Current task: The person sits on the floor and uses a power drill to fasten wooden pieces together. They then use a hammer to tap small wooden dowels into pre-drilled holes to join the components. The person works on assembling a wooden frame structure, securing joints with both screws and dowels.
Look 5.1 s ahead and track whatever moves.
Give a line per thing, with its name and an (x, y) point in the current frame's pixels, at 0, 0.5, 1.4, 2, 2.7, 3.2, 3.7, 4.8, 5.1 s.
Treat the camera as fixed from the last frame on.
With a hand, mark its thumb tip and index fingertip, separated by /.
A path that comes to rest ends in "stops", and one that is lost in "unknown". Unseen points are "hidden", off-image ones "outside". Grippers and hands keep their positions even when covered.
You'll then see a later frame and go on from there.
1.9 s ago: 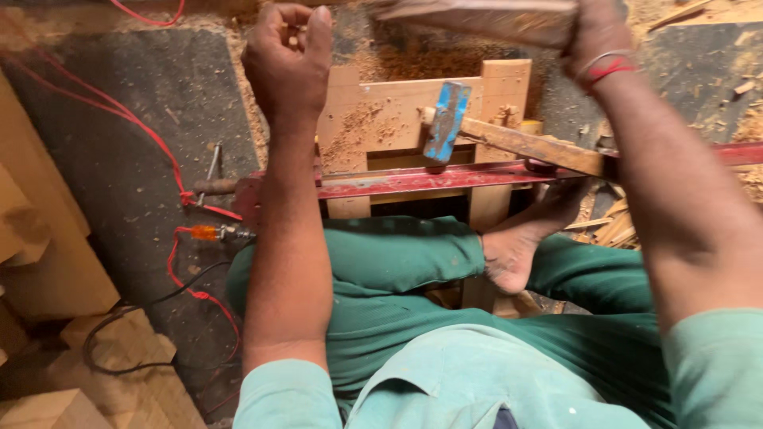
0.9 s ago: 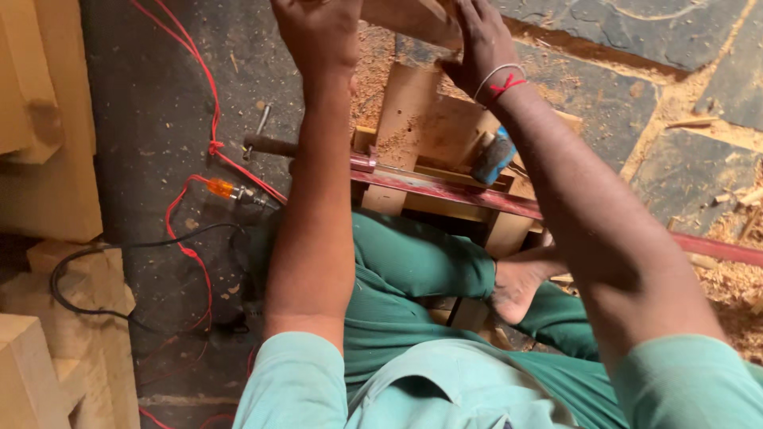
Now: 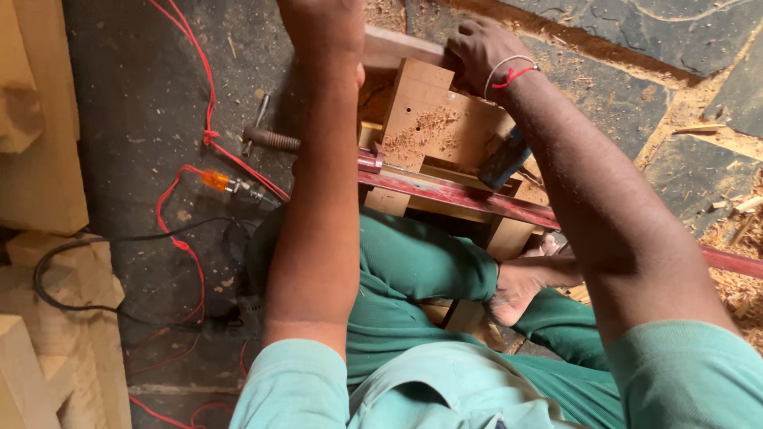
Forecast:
blue-headed hammer: (508, 161) (508, 161) (519, 177) (518, 185) (520, 178) (477, 107) (637, 128) (569, 108) (477, 114)
dark tapered wooden block: (405, 49) (486, 79) stops
light wooden frame: (453, 133) (456, 133) (476, 182) stops
small wooden dowel: hidden hidden (387, 111) (386, 63) (396, 62) (402, 71) (403, 121) stops
left hand: outside outside (386, 36)/(385, 19) (407, 34)/(400, 30) (412, 39)/(409, 35) (418, 52)/(405, 15) (326, 14)/(299, 1) (336, 15)/(322, 34) (336, 14)/(324, 31)
right hand: (469, 72)/(458, 45) (570, 82)/(589, 52) (531, 229)/(534, 194) (525, 219)/(518, 208) (516, 209)/(513, 197) (483, 186)/(510, 147) (526, 201)/(583, 178) (531, 183)/(539, 173) (477, 167)/(489, 165)

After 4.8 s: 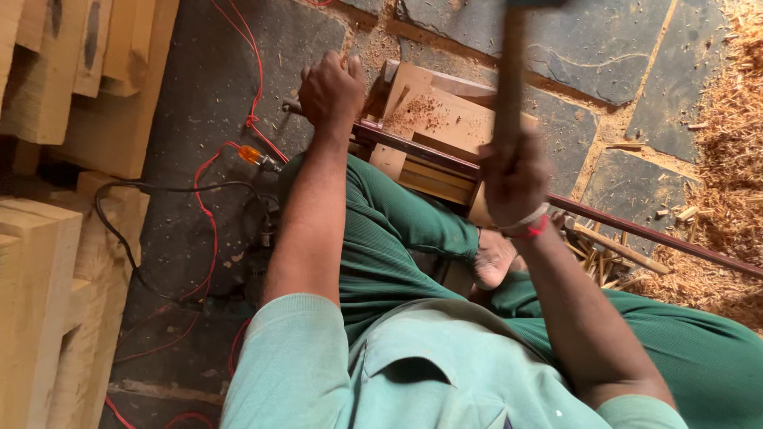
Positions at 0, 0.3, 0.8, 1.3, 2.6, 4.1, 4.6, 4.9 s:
blue-headed hammer: (510, 77) (454, 114) (670, 139) (632, 24) (708, 65) (611, 63) (692, 35) (452, 100)
left hand: (353, 59)/(341, 73) (353, 58)/(343, 71) (355, 61)/(345, 74) (350, 66)/(344, 82) (339, 72)/(337, 87) (319, 57)/(309, 57) stops
right hand: (497, 152)/(501, 143) (458, 165)/(468, 163) (546, 156)/(543, 147) (547, 112)/(546, 114) (606, 106)/(609, 96) (529, 127)/(532, 123) (580, 109)/(574, 104) (478, 146)/(495, 141)

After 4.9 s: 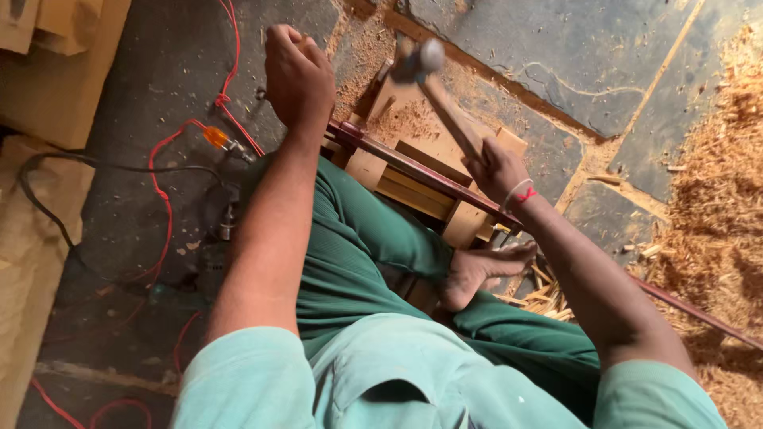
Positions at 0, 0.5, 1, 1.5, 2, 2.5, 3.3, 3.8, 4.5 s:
blue-headed hammer: (444, 105) (627, 125) (442, 100) (450, 116) (473, 149) (492, 164) (494, 171) (485, 152) (481, 116)
small wooden dowel: hidden hidden hidden hidden hidden (390, 110) (389, 88) (386, 93) (392, 98)
left hand: (302, 39)/(295, 40) (304, 42)/(296, 42) (309, 32)/(297, 37) (309, 34)/(300, 38) (307, 28)/(301, 30) (384, 97)/(379, 93) (388, 98)/(381, 90) (389, 103)/(386, 96) (395, 113)/(387, 108)
right hand: (463, 157)/(481, 154) (522, 163)/(505, 165) (462, 157)/(476, 159) (475, 141)/(497, 129) (509, 193)/(526, 190) (526, 206)/(541, 202) (529, 211)/(546, 210) (495, 203)/(508, 197) (483, 179)/(502, 181)

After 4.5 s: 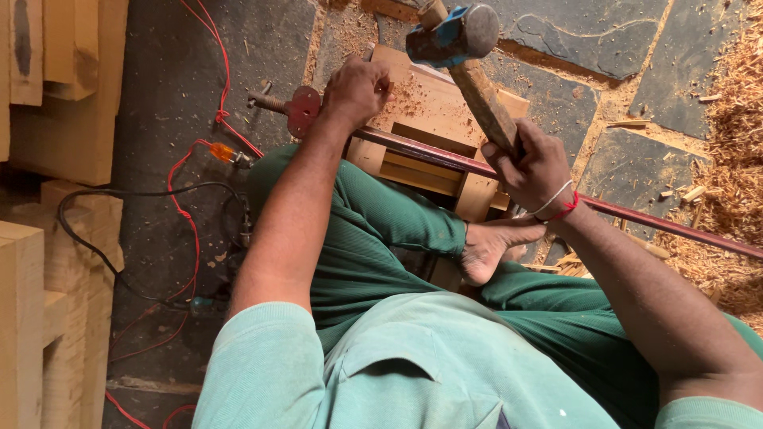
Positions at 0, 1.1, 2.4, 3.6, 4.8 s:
blue-headed hammer: (475, 83) (438, 77) (425, 84) (505, 105) (695, 116)
small wooden dowel: (384, 83) (383, 109) stops
left hand: (393, 98)/(383, 95) (318, 50)/(303, 64) (312, 55)/(303, 78) stops
right hand: (487, 148)/(508, 146) (457, 124)/(472, 121) (443, 125)/(462, 120) (477, 136)/(488, 136) (577, 137)/(573, 115)

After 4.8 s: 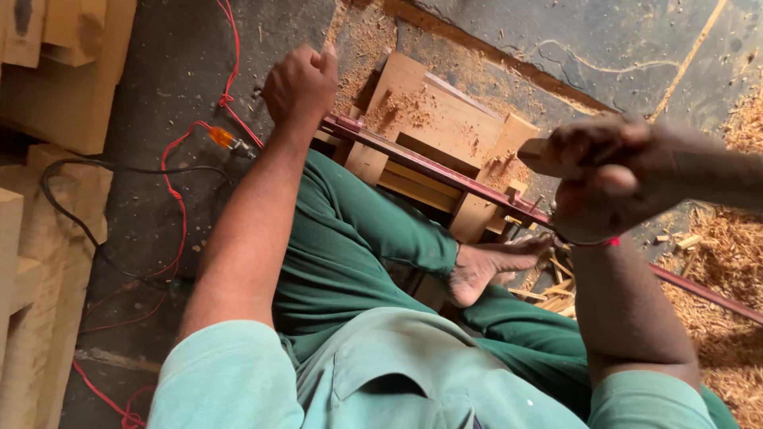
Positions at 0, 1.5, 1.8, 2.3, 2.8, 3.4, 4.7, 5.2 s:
blue-headed hammer: (703, 173) (446, 127) (447, 123) (595, 121) (442, 122) (520, 144) (661, 281) (651, 282)
left hand: (326, 49)/(318, 74) (329, 47)/(320, 70) (326, 50)/(318, 74) (329, 49)/(319, 72) (329, 49)/(321, 74) (331, 47)/(322, 57) (395, 100)/(387, 112) (318, 57)/(341, 8)
right hand: (582, 175)/(580, 152) (469, 152)/(481, 138) (461, 158)/(478, 151) (511, 150)/(509, 161) (464, 159)/(481, 153) (565, 165)/(582, 170) (650, 304)/(668, 320) unknown

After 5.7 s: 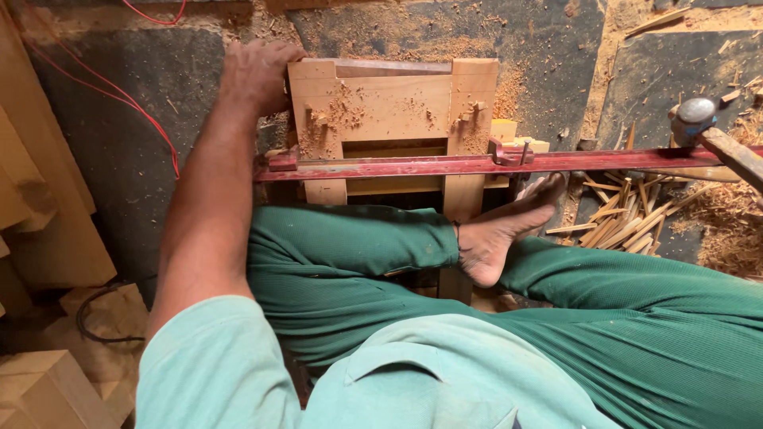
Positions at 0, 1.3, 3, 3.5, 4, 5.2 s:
blue-headed hammer: (727, 147) (716, 144) outside outside outside hidden
dark tapered wooden block: (387, 68) outside outside (160, 1) (160, 1) hidden
light wooden frame: (393, 110) (395, 107) (376, 110) stops
long red bar clamp: (483, 164) (483, 164) (439, 171) (433, 168) (446, 168) (441, 165)
left hand: (292, 79)/(300, 55) (431, 113)/(393, 29) (155, 138)/(220, 145) (179, 148)/(226, 135) (200, 177)/(224, 134) (239, 161)/(243, 161)
right hand: (711, 186)/(738, 195) (703, 172)/(732, 177) (373, 20)/outside (371, 43)/(368, 23) (377, 173)/(378, 146) (385, 175)/(389, 156)

